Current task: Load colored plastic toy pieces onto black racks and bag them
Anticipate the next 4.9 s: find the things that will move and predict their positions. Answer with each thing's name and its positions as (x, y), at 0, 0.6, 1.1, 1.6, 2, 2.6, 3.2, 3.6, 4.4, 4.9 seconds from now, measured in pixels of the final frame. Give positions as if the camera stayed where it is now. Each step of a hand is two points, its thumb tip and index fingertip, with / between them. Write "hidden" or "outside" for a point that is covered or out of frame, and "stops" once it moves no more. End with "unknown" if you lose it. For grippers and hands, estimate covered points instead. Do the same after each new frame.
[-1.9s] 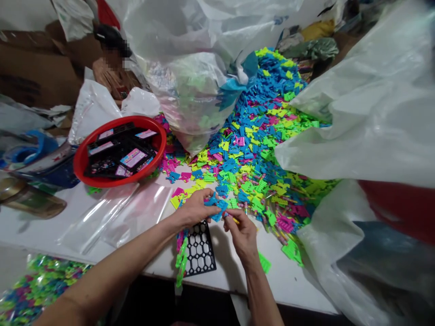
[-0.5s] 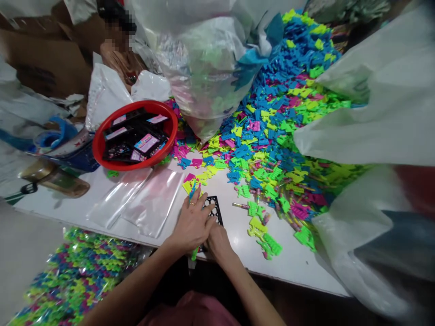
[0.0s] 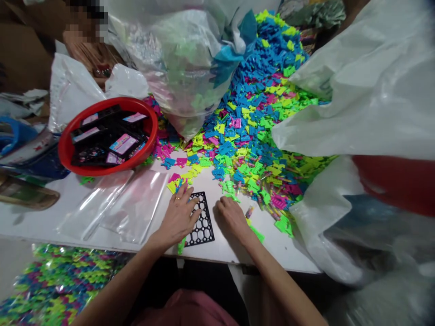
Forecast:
black perforated rack: (199, 220) (197, 214) (202, 214) (207, 214) (205, 215) (202, 213) stops
green plastic toy piece: (230, 192) (214, 209) (196, 233) (200, 226) hidden hidden hidden hidden hidden hidden
yellow plastic toy piece: (243, 221) (243, 221) (243, 221) (243, 221) (243, 221) (242, 237) (234, 245) (231, 257) (229, 247) (210, 238)
left hand: (199, 206)/(200, 199) (194, 203)/(198, 196) (201, 214)/(202, 199) (208, 220)/(208, 211) (200, 216)/(200, 215) (249, 238)/(251, 235) (246, 239)/(237, 237) (241, 245)/(234, 245) (230, 243)/(232, 240) (201, 216)/(202, 215)
right hand: (225, 209)/(221, 209) (208, 219)/(209, 217) (198, 233)/(191, 225) (199, 232)/(193, 225) (249, 214)/(241, 212) (261, 230)/(254, 234) (245, 239)/(241, 240) (233, 273)/(236, 248) (236, 247)/(231, 242) (197, 237)/(196, 234)

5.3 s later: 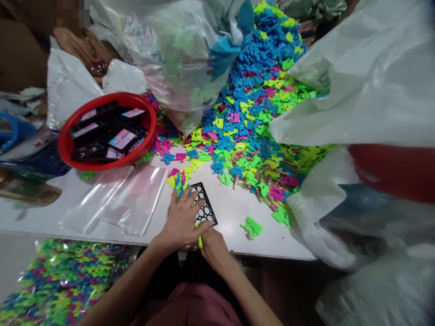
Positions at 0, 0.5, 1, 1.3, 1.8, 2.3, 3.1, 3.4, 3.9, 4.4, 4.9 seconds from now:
black perforated rack: (202, 206) (204, 214) (206, 217) (205, 218) (206, 224) (206, 219) (205, 230) (207, 224) (209, 217) (208, 217) (206, 215)
blue plastic toy piece: hidden hidden (209, 181) (221, 186) (197, 208) hidden hidden hidden hidden hidden hidden
green plastic toy piece: hidden hidden (225, 177) (225, 177) (225, 177) (219, 185) (206, 205) (207, 195) hidden hidden hidden
left hand: (208, 223)/(206, 205) (206, 233)/(209, 217) (199, 176)/(197, 181) (198, 178)/(198, 183) (201, 178)/(200, 179) (202, 178)/(200, 182) (210, 186)/(203, 185) (207, 182)/(201, 182) (205, 184)/(202, 184) (204, 182)/(203, 186) (200, 186)/(200, 189)
right hand: (205, 238)/(195, 233) (216, 201)/(215, 196) (211, 196)/(211, 192) (206, 192)/(208, 189) (197, 195)/(193, 191) (232, 183)/(229, 184) (199, 204)/(196, 198) (200, 199)/(198, 196) (223, 171)/(220, 170) (235, 168)/(233, 166) (257, 151)/(255, 149)

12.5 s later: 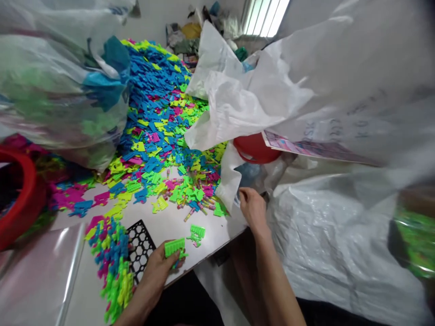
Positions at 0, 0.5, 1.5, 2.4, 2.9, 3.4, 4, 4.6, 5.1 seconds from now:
black perforated rack: (139, 249) (139, 249) (139, 249) (139, 249) (139, 249) (139, 249) (139, 249) (139, 249) (134, 262)
green plastic toy piece: (175, 250) (176, 239) (179, 242) (174, 249) (177, 250) (172, 254) (171, 260) (159, 231) (137, 245)
small pink and yellow stick: hidden (244, 187) (194, 236) (190, 245) (191, 246) (186, 252) (186, 256) hidden hidden
left hand: (184, 251)/(182, 246) (180, 231)/(179, 233) (178, 238)/(177, 237) (179, 242)/(174, 242) (181, 243)/(177, 243) (180, 246)/(171, 245) (177, 253)/(169, 250) (156, 236)/(156, 223) (124, 238)/(131, 231)
right hand: (236, 194)/(233, 190) (238, 193)/(240, 190) (189, 240)/(191, 234) (188, 247)/(186, 245) (191, 247)/(188, 245) (186, 253)/(182, 250) (187, 259)/(181, 256) (167, 239)/(166, 235) (138, 259)/(139, 256)

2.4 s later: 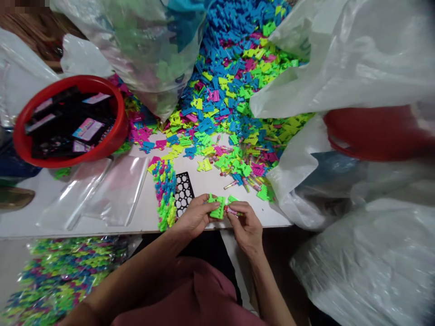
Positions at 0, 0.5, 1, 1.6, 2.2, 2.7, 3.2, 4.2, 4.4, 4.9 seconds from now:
black perforated rack: (182, 193) (182, 193) (182, 193) (182, 193) (182, 193) (179, 201) (178, 196) stops
green plastic toy piece: (217, 207) (219, 209) (214, 210) (212, 215) (206, 186) (183, 189) (194, 194) hidden hidden hidden
small pink and yellow stick: (232, 211) (232, 212) (226, 215) (226, 218) hidden hidden hidden hidden hidden hidden
blue plastic toy piece: (238, 178) (238, 178) (238, 178) (238, 178) (238, 178) (238, 178) (238, 178) (218, 179) (216, 177) (197, 187)
left hand: (225, 204)/(216, 201) (225, 205)/(219, 203) (225, 208)/(213, 203) (220, 212)/(211, 205) (206, 188)/(205, 178) (175, 180)/(180, 177) (176, 177)/(180, 173) (179, 179)/(180, 182) (179, 179)/(180, 182) (176, 180)/(181, 177)
right hand: (230, 211)/(229, 210) (232, 213)/(230, 210) (226, 216)/(223, 211) (226, 221)/(221, 216) (212, 196)/(211, 193) (182, 201)/(182, 198) (183, 198)/(183, 195) (212, 191)/(210, 191) (213, 193)/(209, 193) (207, 191)/(208, 191)

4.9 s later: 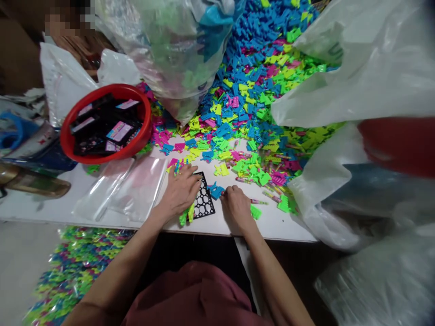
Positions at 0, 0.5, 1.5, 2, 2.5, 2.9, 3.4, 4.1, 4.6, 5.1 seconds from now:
black perforated rack: (202, 197) (199, 194) (198, 195) (200, 193) (198, 185) (200, 192) (202, 195) (198, 187) (200, 200) (201, 203)
blue plastic toy piece: (215, 191) (211, 201) (222, 191) (216, 204) (196, 208) hidden hidden hidden hidden hidden
green plastic toy piece: hidden hidden hidden hidden hidden hidden (220, 185) (212, 206) (194, 211) hidden
yellow plastic toy piece: (221, 169) (221, 169) (221, 169) (221, 169) (221, 169) (221, 169) (221, 169) (221, 169) (205, 193) (218, 180)
left hand: (199, 182)/(203, 180) (198, 186)/(202, 187) (198, 185)/(202, 187) (199, 185)/(202, 187) (203, 189)/(202, 184) (201, 186)/(202, 184) (202, 186)/(202, 182) (204, 193)/(204, 188) (206, 216)/(204, 196) (221, 180)/(226, 169)
right hand: (226, 195)/(227, 196) (201, 205)/(203, 202) (211, 201)/(216, 203) (202, 205)/(204, 206) (201, 207)/(196, 202) (233, 160)/(234, 160) (225, 196)/(227, 197) (200, 210)/(201, 208) (204, 202)/(199, 194) (223, 188)/(227, 166)

